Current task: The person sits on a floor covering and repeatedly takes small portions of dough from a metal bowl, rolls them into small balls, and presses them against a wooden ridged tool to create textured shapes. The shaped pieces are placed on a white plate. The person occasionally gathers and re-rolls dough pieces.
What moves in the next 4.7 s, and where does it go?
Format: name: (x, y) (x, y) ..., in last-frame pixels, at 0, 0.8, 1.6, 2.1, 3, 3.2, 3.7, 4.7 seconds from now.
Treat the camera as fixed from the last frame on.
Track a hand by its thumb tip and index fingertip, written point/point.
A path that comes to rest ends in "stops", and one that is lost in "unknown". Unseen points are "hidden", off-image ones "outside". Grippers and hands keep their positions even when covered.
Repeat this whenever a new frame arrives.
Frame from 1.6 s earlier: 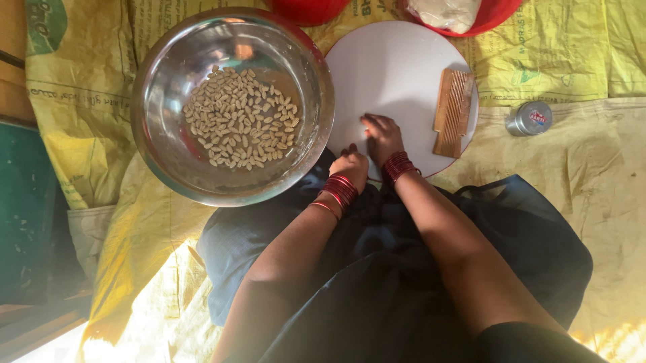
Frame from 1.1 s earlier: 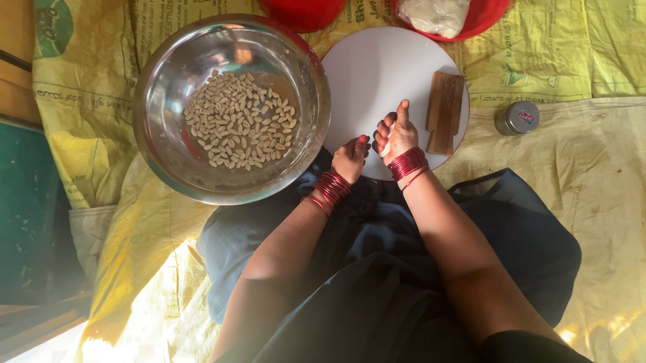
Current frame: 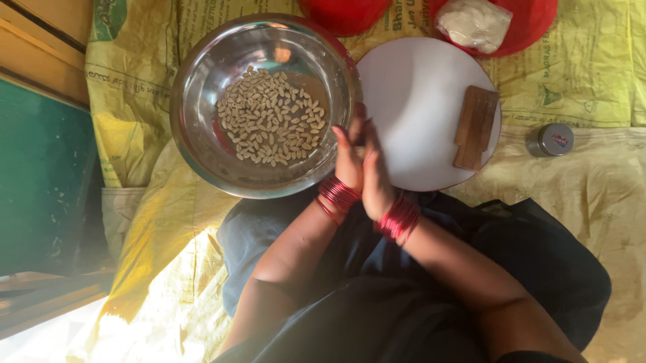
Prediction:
pale dough strip: (359, 152) (353, 164) hidden hidden (346, 227) (342, 231) (331, 220) (379, 165)
left hand: (334, 128)/(360, 103) (325, 128)/(339, 93) (316, 138)/(319, 90) (349, 154)/(345, 104) (372, 148)/(376, 172) (372, 147)/(379, 172) (365, 142)/(382, 170) (379, 162)/(384, 163)
right hand: (374, 158)/(372, 124) (361, 175)/(364, 132) (357, 189)/(351, 140) (388, 162)/(363, 118) (364, 218)/(355, 208) (350, 238)/(346, 228) (345, 220)/(338, 212) (391, 164)/(388, 152)

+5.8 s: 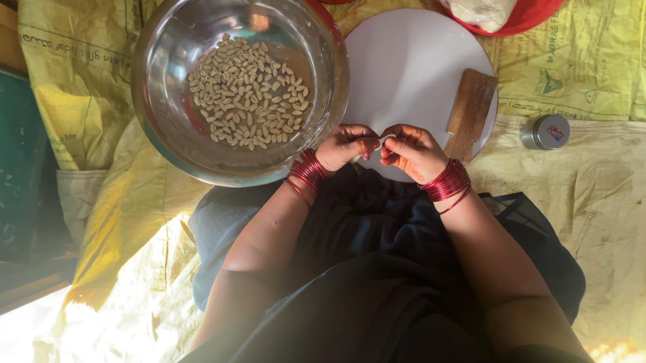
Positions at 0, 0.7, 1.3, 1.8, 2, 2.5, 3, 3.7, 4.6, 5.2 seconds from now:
pale dough strip: (371, 147) (371, 124) (377, 127) (363, 123) (373, 124) (376, 126) (367, 121) (372, 126) (371, 128) (368, 143)
tiny dough ball: hidden (367, 156) (364, 153) hidden hidden hidden hidden hidden hidden (399, 124)
left hand: (375, 144)/(379, 148) (330, 109)/(374, 100) (326, 108)/(378, 97) (299, 105)/(356, 86) (307, 104)/(368, 88) (317, 107)/(375, 92) (302, 99)/(363, 79) (315, 101)/(374, 86) (314, 106)/(366, 94) (377, 133)/(381, 127)
right hand: (391, 141)/(385, 138) (371, 157)/(365, 139) (366, 157)/(368, 148) (363, 167)/(349, 150) (369, 158)/(355, 133) (367, 166)/(349, 131) (368, 176)/(347, 143) (370, 172)/(351, 134) (358, 159)/(353, 145) (402, 123)/(403, 108)

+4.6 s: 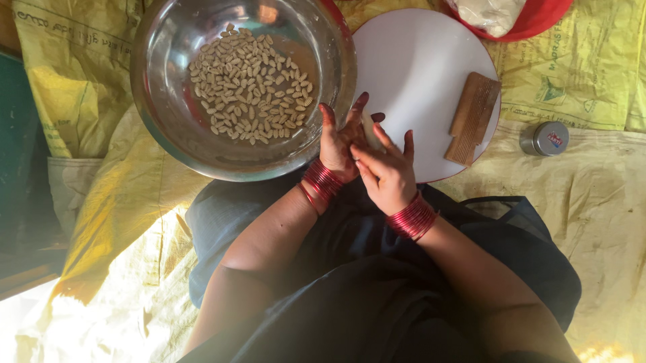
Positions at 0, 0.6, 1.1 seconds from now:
pale dough strip: (370, 132) (364, 147) hidden
left hand: (316, 108)/(365, 99) (374, 138)/(378, 132) (380, 140)/(381, 144)
right hand: (358, 162)/(353, 148) (399, 130)/(400, 115) (387, 143)/(385, 137)

